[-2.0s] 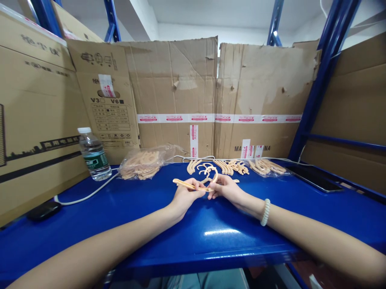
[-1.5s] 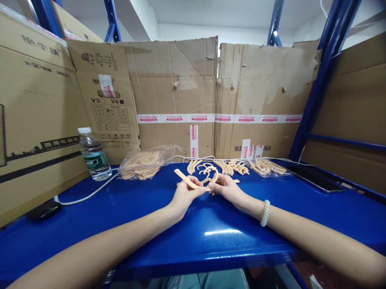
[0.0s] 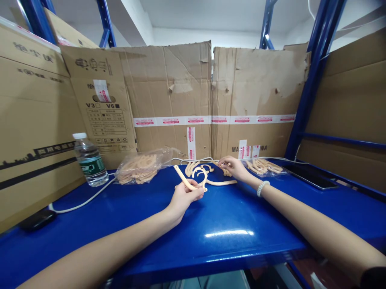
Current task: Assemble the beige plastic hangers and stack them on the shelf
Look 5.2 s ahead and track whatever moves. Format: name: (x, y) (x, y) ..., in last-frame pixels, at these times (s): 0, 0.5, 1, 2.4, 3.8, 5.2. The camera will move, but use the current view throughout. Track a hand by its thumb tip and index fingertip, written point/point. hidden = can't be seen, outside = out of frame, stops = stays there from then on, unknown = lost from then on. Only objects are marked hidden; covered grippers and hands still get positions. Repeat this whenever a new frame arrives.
beige plastic hanger arm: (222, 166) (215, 169) (214, 164) (214, 171) (222, 181) (222, 183)
left hand: (209, 189)/(197, 185) (208, 190)/(196, 184) (207, 190)/(196, 182) (207, 191)/(200, 184) (183, 179)/(180, 177) (188, 190)/(191, 187)
right hand: (222, 165)/(219, 166) (220, 164)/(218, 163) (214, 177)/(216, 164) (210, 185)/(206, 176) (231, 181)/(232, 179) (227, 189)/(226, 183)

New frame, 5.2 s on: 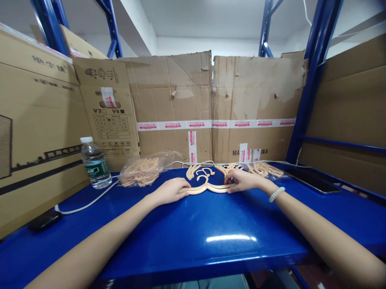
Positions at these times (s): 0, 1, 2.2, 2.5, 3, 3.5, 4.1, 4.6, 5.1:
beige plastic hanger arm: (188, 172) (188, 172) (188, 172) (188, 172) (188, 172) (183, 169) (192, 176) (186, 187) (187, 190)
left hand: (189, 192)/(192, 190) (180, 183)/(186, 183) (177, 178)/(188, 177) (180, 178)/(188, 175) (182, 178)/(190, 178) (185, 175)/(188, 178) (199, 186)/(194, 170) (201, 191)/(191, 193) (202, 193)/(193, 197)
right hand: (228, 192)/(226, 186) (231, 174)/(230, 177) (227, 169)/(223, 169) (219, 172)/(214, 169) (213, 173)/(209, 173) (212, 160)/(213, 161) (211, 179)/(212, 179) (208, 188)/(209, 189) (208, 190)/(211, 190)

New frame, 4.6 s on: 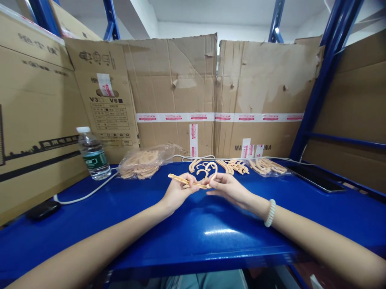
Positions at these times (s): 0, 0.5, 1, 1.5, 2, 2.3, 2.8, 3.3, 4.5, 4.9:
beige plastic hanger hook: (214, 169) (212, 171) (214, 172) (215, 173) (213, 176) (213, 176) (206, 174) (206, 173) (198, 175) (196, 181)
beige plastic hanger arm: (222, 165) (222, 165) (222, 165) (222, 165) (222, 165) (222, 165) (222, 165) (223, 165) (213, 171) (202, 173)
left hand: (201, 186)/(190, 187) (202, 188)/(192, 192) (203, 190)/(194, 194) (205, 190)/(198, 189) (207, 192)/(198, 180) (207, 192)/(197, 182) (207, 191)/(197, 187) stops
right hand: (208, 183)/(209, 184) (208, 185)/(211, 185) (207, 186)/(212, 186) (206, 186)/(212, 186) (204, 190)/(209, 188) (203, 193)/(207, 188) (228, 169)/(224, 170) (226, 172)/(223, 174) (214, 173)/(215, 170) (210, 181)/(210, 165)

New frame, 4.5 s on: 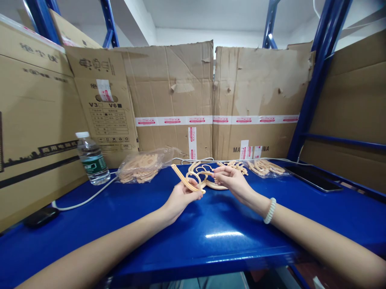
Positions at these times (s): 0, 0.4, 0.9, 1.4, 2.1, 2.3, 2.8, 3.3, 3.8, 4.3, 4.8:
beige plastic hanger arm: (185, 182) (185, 182) (185, 182) (188, 181) (187, 180) (180, 176) (189, 182) (190, 186) stops
beige plastic hanger hook: (198, 177) (196, 183) (195, 183) (199, 181) (204, 173) (204, 167) (209, 166) (206, 171) (205, 174) stops
beige plastic hanger arm: (212, 173) (201, 175) (212, 173) (215, 173) (216, 174) (222, 172) (224, 179) (223, 185) stops
left hand: (206, 194)/(197, 186) (207, 196)/(197, 188) (206, 197)/(197, 188) (207, 196)/(200, 187) (205, 191)/(196, 185) (197, 180)/(189, 178) (184, 180)/(180, 178) (181, 191)/(179, 191) (181, 190)/(180, 191) (181, 190)/(181, 190) (185, 191)/(188, 189)
right hand: (214, 175)/(214, 172) (210, 184)/(209, 168) (208, 192)/(206, 182) (207, 195)/(206, 186) (205, 191)/(207, 185) (215, 182)/(215, 177) (226, 181)/(226, 178) (226, 192)/(225, 190) (228, 190)/(227, 190) (231, 184)/(227, 178) (225, 191)/(223, 184)

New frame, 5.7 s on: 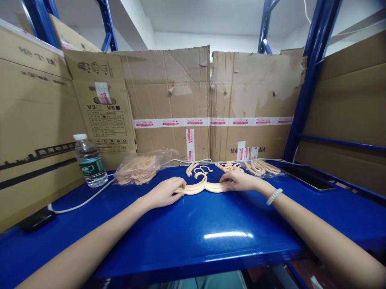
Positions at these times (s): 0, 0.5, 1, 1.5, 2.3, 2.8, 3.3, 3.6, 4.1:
beige plastic hanger arm: (189, 169) (189, 169) (189, 169) (189, 169) (188, 166) (190, 159) (201, 175) (192, 173) (185, 186)
beige plastic hanger hook: hidden (205, 167) (205, 167) (205, 167) (205, 162) (211, 161) (212, 166) (213, 169) (210, 176)
left hand: (182, 192)/(186, 189) (180, 192)/(184, 189) (180, 190)/(184, 189) (182, 179)/(187, 178) (185, 173)/(189, 175) (191, 172)/(194, 173) (197, 186)/(198, 186) (199, 186)/(198, 180) (202, 193)/(196, 194)
right hand: (224, 189)/(220, 186) (223, 177)/(222, 176) (225, 172)/(225, 173) (221, 168)/(218, 169) (209, 166)/(208, 168) (214, 169)/(213, 170) (211, 181)/(217, 181) (209, 185)/(209, 183) (206, 189)/(207, 192)

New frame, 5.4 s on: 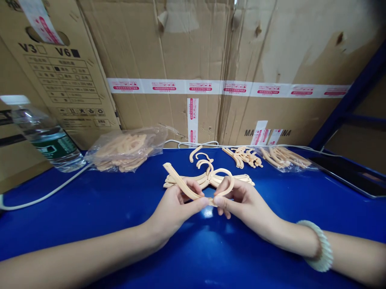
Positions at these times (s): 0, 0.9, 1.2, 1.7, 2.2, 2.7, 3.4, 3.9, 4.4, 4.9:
beige plastic hanger hook: (229, 180) (212, 170) (213, 171) (211, 169) (211, 170) (211, 172) (196, 186) (207, 180) (203, 181) (204, 183)
beige plastic hanger arm: (231, 154) (231, 155) (231, 160) (226, 181) (225, 187) (222, 171) (230, 173) (232, 179) (227, 178) (225, 180)
left hand: (212, 201)/(201, 194) (209, 193)/(200, 187) (209, 195)/(200, 188) (208, 194)/(200, 187) (208, 192)/(199, 186) (209, 196)/(201, 187) (211, 202)/(204, 190) (213, 204)/(206, 190) (213, 204)/(201, 192) (212, 206)/(198, 197)
right hand: (213, 202)/(220, 202) (237, 160)/(233, 165) (245, 154)/(238, 156) (232, 183)/(230, 185) (229, 193)/(225, 196) (239, 172)/(223, 171) (221, 191)/(219, 180) (220, 201)/(217, 190) (217, 202)/(218, 195) (215, 202)/(220, 197)

